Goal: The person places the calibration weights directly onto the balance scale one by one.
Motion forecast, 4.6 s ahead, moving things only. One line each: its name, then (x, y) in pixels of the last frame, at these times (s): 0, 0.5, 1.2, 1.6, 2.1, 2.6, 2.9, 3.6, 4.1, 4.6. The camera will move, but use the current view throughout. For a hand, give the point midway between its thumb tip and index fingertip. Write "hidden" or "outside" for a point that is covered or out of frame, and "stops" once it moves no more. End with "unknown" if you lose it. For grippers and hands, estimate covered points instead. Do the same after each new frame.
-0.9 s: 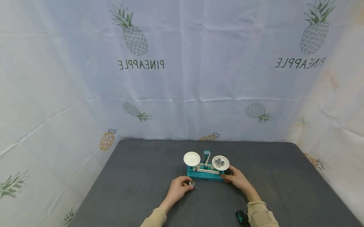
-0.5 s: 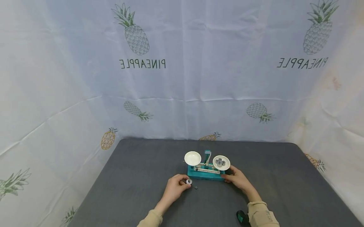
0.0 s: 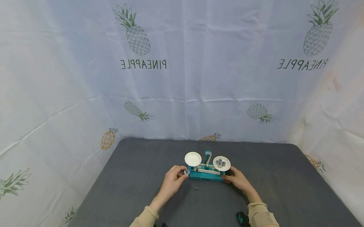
large silver calibration weight: (187, 172) (189, 161) (192, 155) stops
left hand: (188, 175) (190, 163) (194, 157) (194, 157) (194, 157) (193, 158) (193, 165) (196, 188) (197, 192) (197, 192)

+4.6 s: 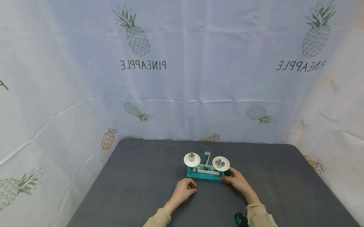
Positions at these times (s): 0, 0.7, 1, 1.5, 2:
small silver calibration weight: hidden (192, 181) (189, 170) (191, 160) (192, 161)
left hand: (196, 192) (193, 184) (190, 173) (190, 164) (192, 164)

